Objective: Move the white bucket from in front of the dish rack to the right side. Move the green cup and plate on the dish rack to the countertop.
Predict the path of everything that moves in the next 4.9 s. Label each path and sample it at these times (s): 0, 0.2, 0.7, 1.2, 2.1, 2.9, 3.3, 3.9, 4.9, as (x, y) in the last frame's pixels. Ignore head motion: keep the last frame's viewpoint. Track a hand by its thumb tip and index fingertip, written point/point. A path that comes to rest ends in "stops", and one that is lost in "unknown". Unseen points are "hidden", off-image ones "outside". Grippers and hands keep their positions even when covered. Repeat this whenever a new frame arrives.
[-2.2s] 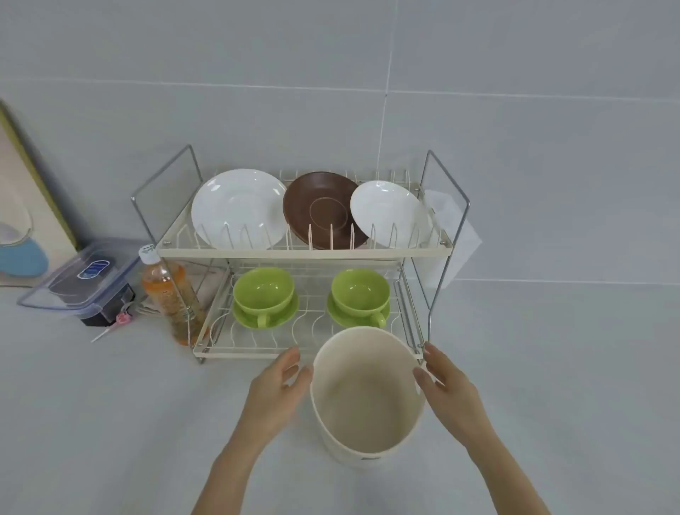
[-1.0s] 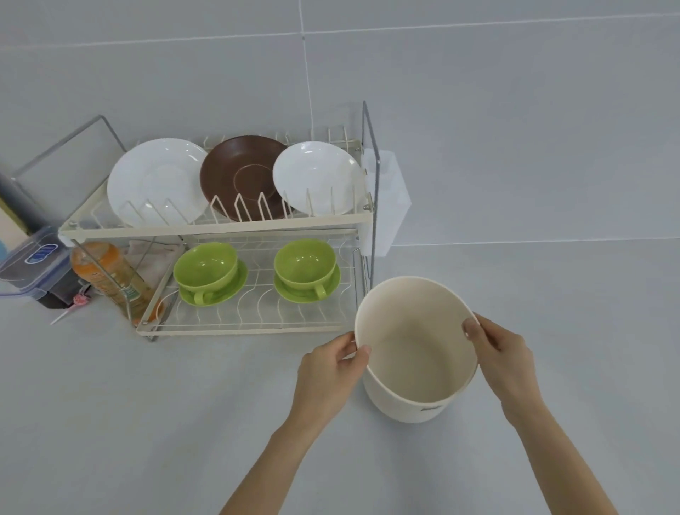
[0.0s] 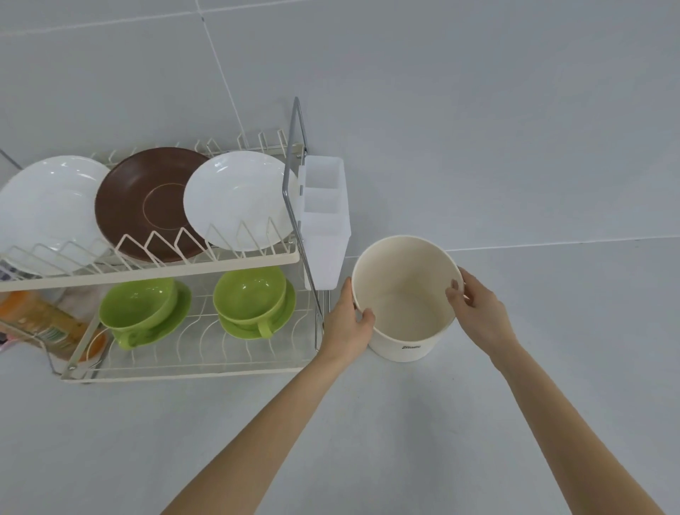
green cup: (251, 296) (251, 296) (251, 296) (251, 296) (246, 295) (218, 392) (216, 438) stops
green saucer: (258, 311) (258, 311) (258, 311) (258, 311) (256, 313) (231, 404) (231, 447) stops
left hand: (372, 309)/(364, 277) (373, 320)/(365, 285) (305, 374)/(302, 325) (182, 389)/(183, 338) (220, 300)/(215, 317) (171, 415)/(182, 403) (173, 458)/(175, 459) (137, 424)/(152, 409) (102, 318)/(101, 325)
right hand: (450, 285)/(443, 264) (446, 301)/(457, 270) (359, 364)/(362, 320) (248, 393)/(256, 347) (274, 302)/(270, 320) (246, 413)/(239, 425) (246, 454)/(258, 469) (219, 411)/(243, 387) (159, 314)/(161, 329)

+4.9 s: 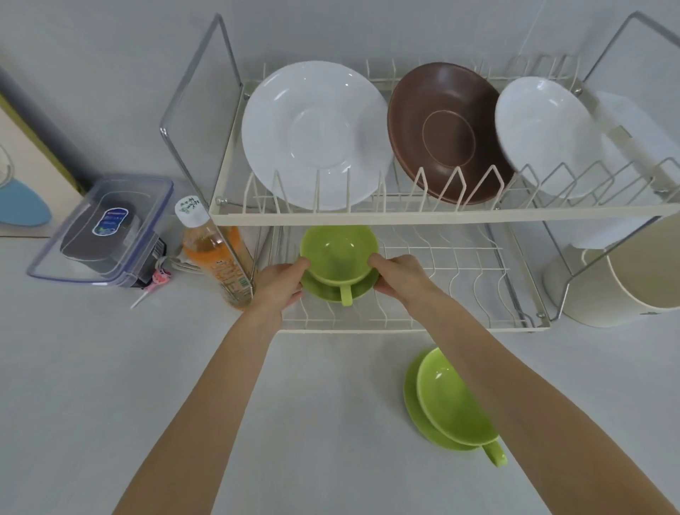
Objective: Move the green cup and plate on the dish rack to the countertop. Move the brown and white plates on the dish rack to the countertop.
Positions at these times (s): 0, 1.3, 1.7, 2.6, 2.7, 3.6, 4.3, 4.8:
green cup: (339, 253) (330, 389) stops
green saucer: (339, 274) (331, 405) (333, 399) stops
brown plate: (450, 134) (450, 134) (450, 134) (450, 134) (450, 134) (439, 136) (473, 89) (434, 371)
small white plate: (550, 138) (550, 138) (550, 138) (550, 138) (550, 138) (538, 142) outside (612, 393)
left hand: (306, 264)/(312, 272) (301, 410)/(296, 395) (309, 381)/(299, 343) (448, 92)/(407, 77) (430, 103)/(384, 93) (388, 117)/(393, 118) (391, 109)/(414, 112) (375, 418)/(391, 424)
right hand: (368, 264)/(367, 280) (364, 404)/(366, 423) (383, 413)/(379, 361) (649, 97)/(621, 48) (613, 91)/(596, 42) (577, 57)/(546, 63) outside outside

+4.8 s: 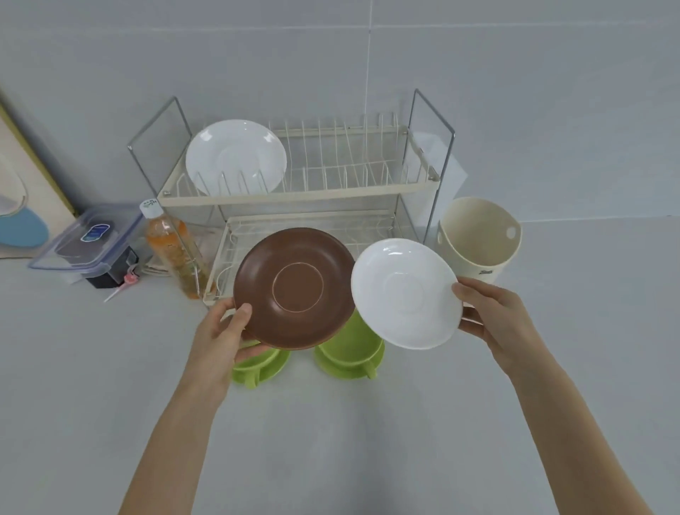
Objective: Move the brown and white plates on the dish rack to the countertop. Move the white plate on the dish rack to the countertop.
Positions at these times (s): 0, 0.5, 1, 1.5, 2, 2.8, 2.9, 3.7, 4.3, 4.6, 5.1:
brown plate: (296, 288) (310, 421) (312, 428) (312, 425) stops
small white plate: (407, 293) (421, 410) (418, 423) stops
large white plate: (236, 160) (236, 160) (236, 160) (236, 160) (236, 160) (236, 160) (238, 159) (245, 125) (236, 238) (222, 328) (187, 434)
left hand: (250, 308)/(256, 306) (264, 435)/(272, 438) (270, 444)/(276, 443) (267, 437)/(263, 418) (280, 354)/(278, 332) (204, 140)/(203, 123) (205, 143)/(202, 130) (193, 118)/(194, 121) (162, 231)/(173, 203) (148, 325)/(162, 296) (118, 434)/(137, 404)
right hand: (455, 290)/(443, 279) (465, 400)/(455, 390) (463, 415)/(452, 405) (456, 407)/(455, 385) (400, 341)/(397, 305) (282, 126)/(288, 113) (277, 133)/(290, 128) (297, 114)/(289, 108) (298, 219)/(282, 211) (280, 313)/(267, 304) (240, 417)/(219, 415)

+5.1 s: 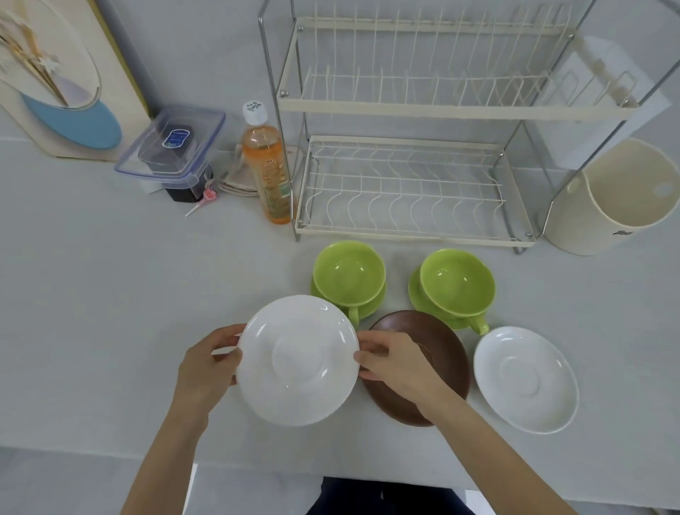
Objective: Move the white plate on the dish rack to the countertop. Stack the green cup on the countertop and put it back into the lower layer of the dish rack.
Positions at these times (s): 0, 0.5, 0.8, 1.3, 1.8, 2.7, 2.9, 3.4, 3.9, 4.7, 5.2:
green cup: (457, 282) (457, 282) (457, 282) (457, 282) (456, 283) (553, 270) (595, 270) (629, 278) stops
green cup: (350, 273) (350, 273) (350, 273) (350, 273) (354, 274) (489, 259) (544, 265) (609, 271) (614, 271) (631, 284) (631, 284)
left hand: (236, 353)/(251, 326) (246, 356)/(250, 338) (274, 340)/(272, 318) (353, 316)/(358, 314) (358, 311)/(373, 319) (464, 290)/(483, 308) (507, 297)/(526, 315) (545, 308)/(567, 325) (545, 310)/(563, 325) (518, 317)/(519, 312) (552, 318)/(558, 318)
right hand: (355, 353)/(338, 349) (342, 357)/(340, 360) (346, 346)/(339, 333) (479, 315)/(472, 295) (479, 322)/(470, 329) (576, 303)/(580, 316) (613, 307)/(618, 321) (639, 320)/(640, 331) (625, 322)/(616, 328) (624, 329)/(623, 309) (638, 310)/(635, 319)

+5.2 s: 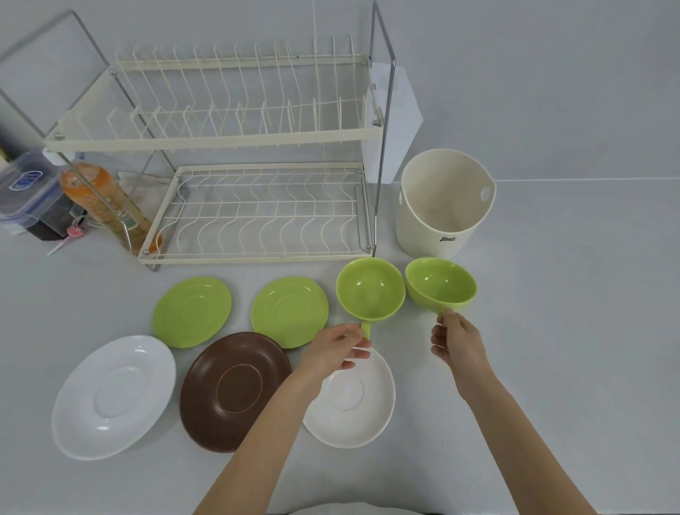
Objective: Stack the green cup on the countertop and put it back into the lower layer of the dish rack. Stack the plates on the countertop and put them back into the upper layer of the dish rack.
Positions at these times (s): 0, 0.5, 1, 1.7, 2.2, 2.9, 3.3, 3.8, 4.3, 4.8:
green cup: (440, 284) (380, 274) (371, 285) (368, 287) (287, 248) (206, 189) (210, 189) stops
green cup: (370, 289) (370, 289) (370, 289) (363, 299) (273, 261) (197, 200) (207, 200) stops
left hand: (362, 328)/(369, 328) (368, 333)/(378, 334) (351, 325)/(363, 326) (340, 295)/(348, 292) (254, 257)/(264, 250) (173, 188)/(181, 190) (178, 180)/(188, 188) (172, 193)/(180, 197) (195, 306)/(204, 308) (203, 349)/(211, 348)
right hand: (446, 314)/(436, 323) (398, 310)/(389, 325) (385, 312)/(377, 328) (396, 284)/(384, 283) (313, 244)/(311, 244) (228, 176)/(229, 184) (229, 171)/(235, 183) (231, 186)/(237, 192) (254, 296)/(262, 298) (279, 347)/(290, 344)

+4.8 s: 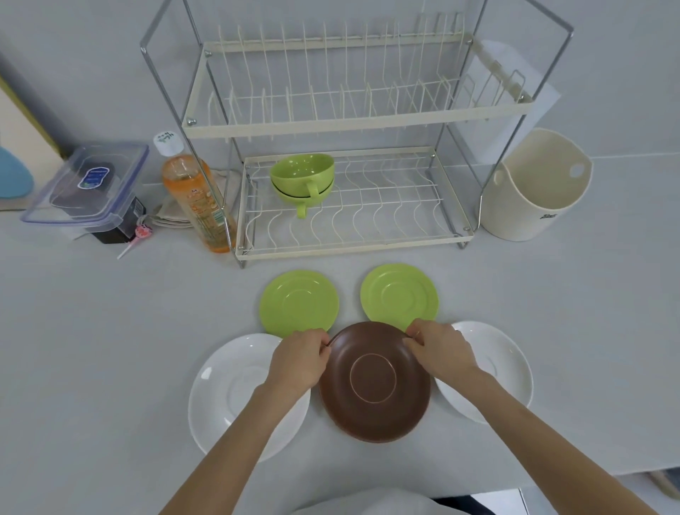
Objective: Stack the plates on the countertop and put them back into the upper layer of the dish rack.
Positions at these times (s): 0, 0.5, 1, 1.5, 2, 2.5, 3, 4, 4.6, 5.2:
brown plate: (374, 381) (325, 365) (253, 385) (253, 396) (343, 396) (355, 390) (369, 385) stops
small white plate: (483, 372) (483, 372) (483, 372) (483, 372) (483, 372) (483, 372) (479, 370) (370, 383) stops
large white plate: (249, 396) (249, 396) (249, 396) (254, 402) (342, 401) (354, 396) (367, 390) stops
left hand: (327, 342)/(327, 341) (277, 317)/(280, 313) (209, 338)/(216, 333) (214, 351)/(218, 351) (292, 373)/(299, 373) (305, 384)/(310, 375) (320, 389)/(325, 379) (322, 380)/(323, 375) stops
right hand: (405, 333)/(408, 331) (360, 322)/(361, 324) (293, 340)/(296, 345) (297, 355)/(299, 355) (370, 341)/(369, 340) (453, 328)/(447, 306) (480, 321)/(472, 320) (399, 338)/(395, 330) (430, 307)/(426, 297) (433, 307)/(418, 292)

